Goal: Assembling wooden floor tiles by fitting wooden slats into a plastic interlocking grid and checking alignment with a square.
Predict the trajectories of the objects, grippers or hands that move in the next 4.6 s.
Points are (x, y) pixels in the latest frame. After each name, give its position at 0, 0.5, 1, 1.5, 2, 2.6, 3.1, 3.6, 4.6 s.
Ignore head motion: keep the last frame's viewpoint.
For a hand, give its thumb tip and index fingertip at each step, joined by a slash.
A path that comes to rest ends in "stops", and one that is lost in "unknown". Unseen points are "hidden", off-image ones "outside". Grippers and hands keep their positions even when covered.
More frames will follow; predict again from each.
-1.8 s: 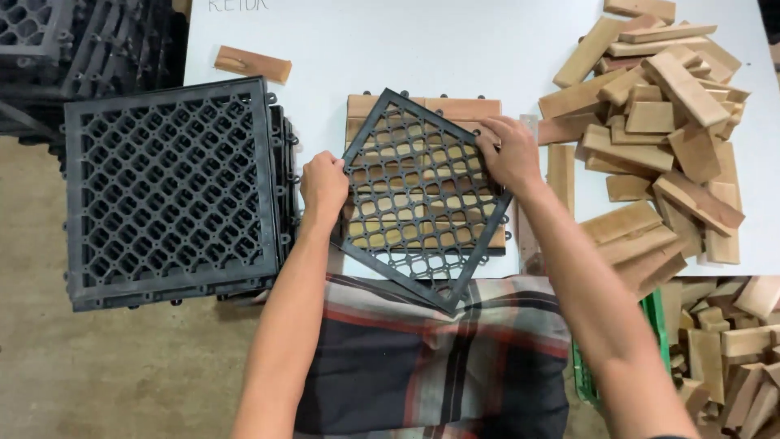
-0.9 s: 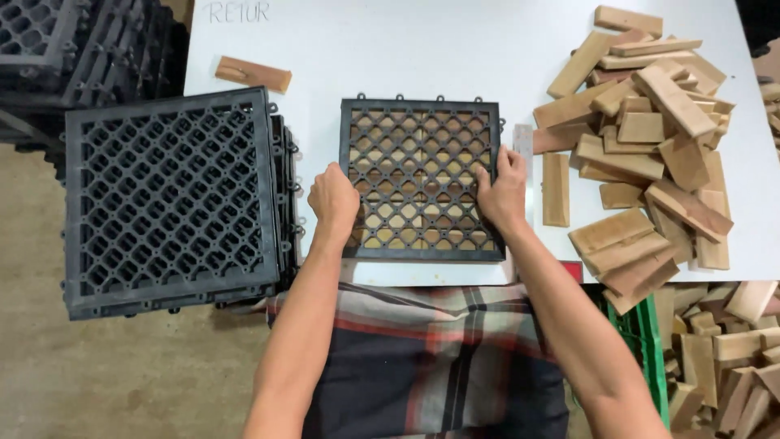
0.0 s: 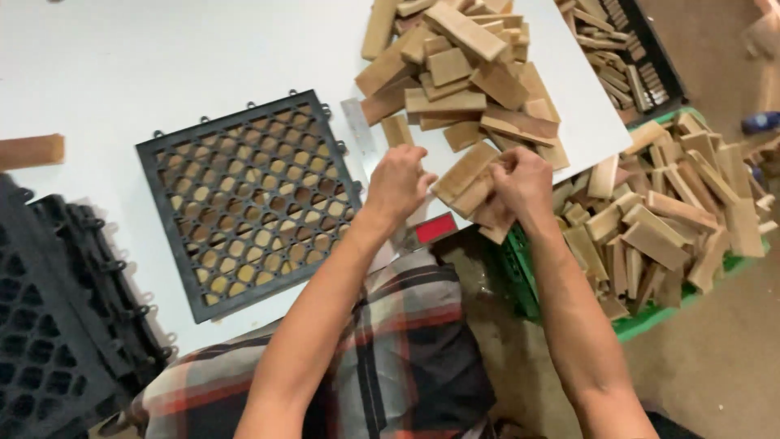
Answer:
orange-brown wooden slat: (463, 172) (478, 180) (380, 156) (263, 198) (291, 148) (279, 144) (273, 156) (276, 145) (281, 143)
brown wooden slat with pale edge: (480, 189) (503, 184) (463, 166) (299, 180) (303, 138) (297, 135) (284, 137) (256, 121) (262, 118)
left hand: (433, 178)/(425, 155) (464, 181)/(457, 166) (379, 161)/(380, 152) (277, 202)/(268, 188) (293, 145)/(279, 142) (278, 146)/(238, 119) (255, 158)/(229, 121) (270, 165)/(222, 123) (276, 161)/(226, 127)
right hand: (493, 168)/(501, 157) (492, 189)/(508, 185) (479, 164)/(469, 161) (306, 199)/(333, 168) (303, 145)/(318, 126) (278, 167)/(314, 125) (287, 185)/(288, 137) (308, 155)/(280, 99) (310, 151)/(317, 106)

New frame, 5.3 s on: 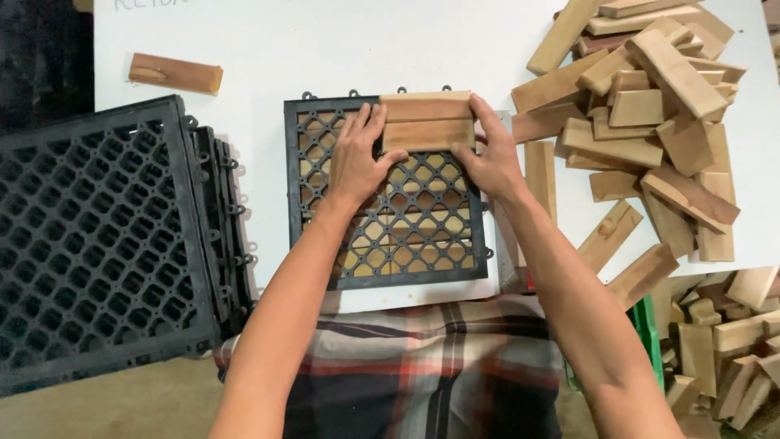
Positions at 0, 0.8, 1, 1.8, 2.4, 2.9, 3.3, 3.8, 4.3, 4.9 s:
pale tan wooden slat: (676, 74) (676, 74) (676, 74) (676, 74) (676, 74) (676, 74) (676, 74) (676, 74) (687, 69) (688, 117)
light yellow wooden slat: (636, 107) (636, 107) (636, 107) (636, 107) (636, 107) (636, 107) (636, 107) (636, 107) (638, 105) (623, 133)
left hand: (408, 158)/(385, 107) (387, 110)/(378, 87) (374, 106)/(369, 84) (386, 100)/(381, 86) (400, 116)/(384, 87) (415, 152)/(369, 99) (408, 147)/(371, 103) (458, 149)/(428, 90) (632, 115)/(629, 99) (655, 136)/(657, 97)
right hand: (453, 147)/(474, 95) (457, 108)/(480, 77) (469, 119)/(480, 93) (482, 101)/(476, 96) (458, 126)/(469, 87) (429, 148)/(461, 83) (428, 147)/(465, 90) (553, 145)/(563, 122) (685, 109)/(724, 78) (673, 172)/(757, 137)

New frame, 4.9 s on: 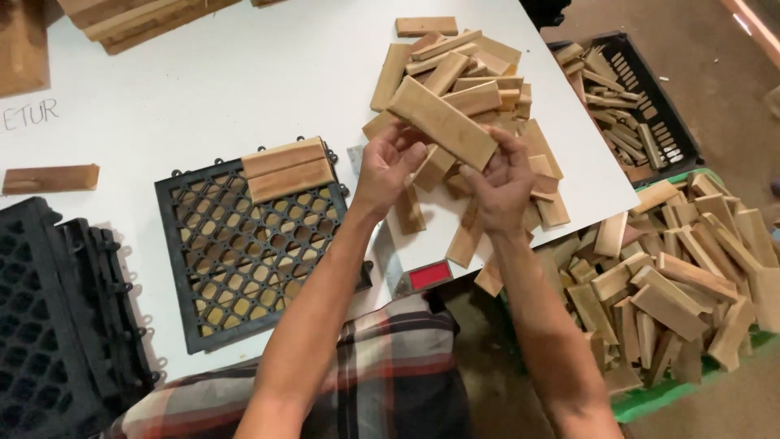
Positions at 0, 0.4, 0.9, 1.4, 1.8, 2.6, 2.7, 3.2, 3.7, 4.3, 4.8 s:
pale tan wooden slat: (442, 123) (358, 182) (274, 233) (186, 195) (58, 162) (49, 181) stops
light yellow wooden slat: (446, 144) (443, 160) (443, 160) (443, 160) (443, 160) (443, 160) (443, 160) (428, 163) (341, 199) (297, 209) (297, 204)
left hand: (426, 142)/(423, 113) (346, 185)/(342, 168) (252, 228)/(225, 207) (136, 204)/(141, 211) (94, 180)/(73, 183) (277, 150)/(265, 141) (358, 167)/(344, 152) (431, 165)/(416, 152) (322, 191)/(320, 180) (285, 231)/(263, 201) (278, 228)/(254, 206)
right hand: (462, 165)/(499, 127) (387, 219)/(397, 184) (316, 233)/(301, 227) (215, 189)/(224, 177) (92, 157)/(99, 148) (313, 149)/(315, 138) (392, 151)/(393, 140) (430, 169)/(440, 169) (365, 225)/(375, 190) (330, 219)/(325, 189) (333, 212)/(338, 191)

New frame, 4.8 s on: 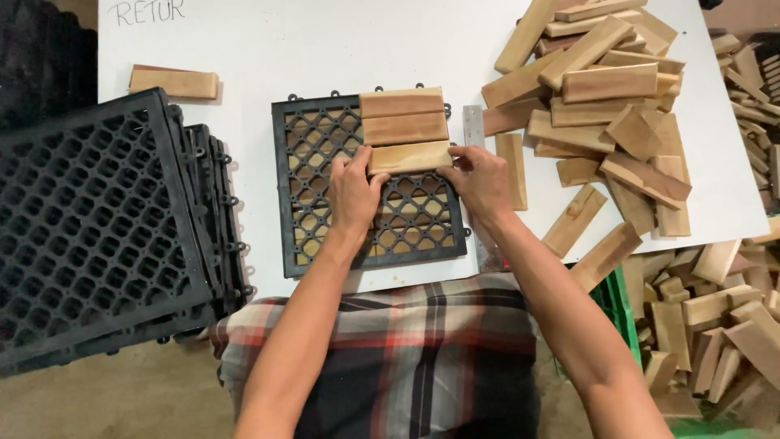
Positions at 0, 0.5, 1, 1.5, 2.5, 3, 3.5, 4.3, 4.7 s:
golden brown wooden slat: (634, 132) (630, 130) (652, 144) (545, 178) (431, 197) (413, 207) (412, 186) stops
left hand: (386, 178)/(368, 150) (475, 181)/(463, 152) (555, 182)/(547, 161) (503, 179)/(491, 137) (399, 218)/(384, 171) (387, 227)/(368, 193) (391, 206)/(369, 187) (397, 211)/(360, 173) (409, 199)/(374, 150)
right hand: (439, 174)/(451, 152) (593, 147)/(635, 114) (629, 158)/(674, 121) (574, 211)/(610, 169) (466, 227)/(489, 175) (450, 226)/(457, 191) (445, 200)/(454, 166) (436, 205)/(462, 158) (412, 200)/(433, 155)

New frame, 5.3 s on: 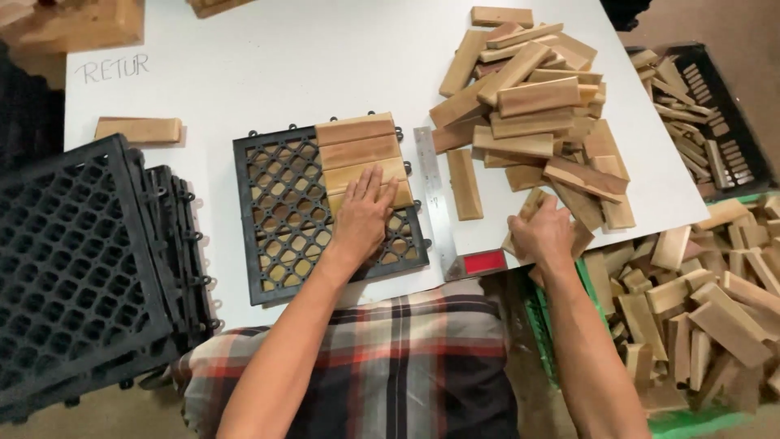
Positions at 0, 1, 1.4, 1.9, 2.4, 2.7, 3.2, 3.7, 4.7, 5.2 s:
wooden slat with dark knot: (525, 219) (362, 224) (360, 240) (355, 254) (328, 235) (343, 247) (369, 259) (363, 258) (138, 126) (148, 155)
left hand: (391, 211)/(397, 182) (333, 216)/(327, 192) (335, 260)/(343, 246) (329, 256)/(331, 235) (325, 248)/(314, 229) (328, 257)/(326, 241) (349, 267)/(350, 251) (355, 280)/(353, 264) (205, 158)/(195, 160) (344, 162)/(330, 152)
right hand: (510, 222)/(544, 206) (400, 232)/(407, 195) (415, 215)/(419, 229) (404, 232)/(400, 213) (349, 246)/(355, 229) (357, 251)/(360, 238) (378, 262)/(388, 231) (373, 256)/(370, 220) (178, 122)/(183, 105) (394, 159)/(390, 144)

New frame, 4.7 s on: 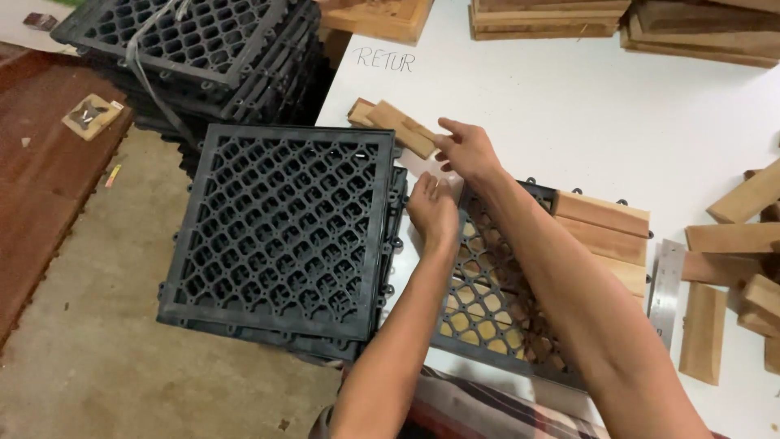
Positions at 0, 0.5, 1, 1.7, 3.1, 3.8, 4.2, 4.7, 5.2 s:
wooden slat with dark knot: (403, 128) (396, 155) stops
dark brown two-tone wooden slat: outside outside outside outside (579, 328) hidden hidden (593, 337) (593, 337)
plain tan wooden slat: (703, 333) (707, 321) (710, 310) (630, 348) (512, 320) (589, 343) (631, 367) (580, 376) (579, 369)
left hand: (444, 180)/(425, 173) (593, 252)/(575, 231) (733, 365)/(720, 315) (641, 342)/(643, 326) (518, 309)/(517, 305) (547, 338)/(534, 310) (581, 376)/(588, 375) (532, 366)/(531, 354) (541, 369)/(536, 356)
right hand: (435, 137)/(442, 121) (654, 276)/(655, 257) outside outside/(756, 384) (583, 345)/(601, 324) (647, 363)/(650, 334) (674, 384)/(685, 401) (614, 419)/(639, 405) (617, 401)/(637, 397)

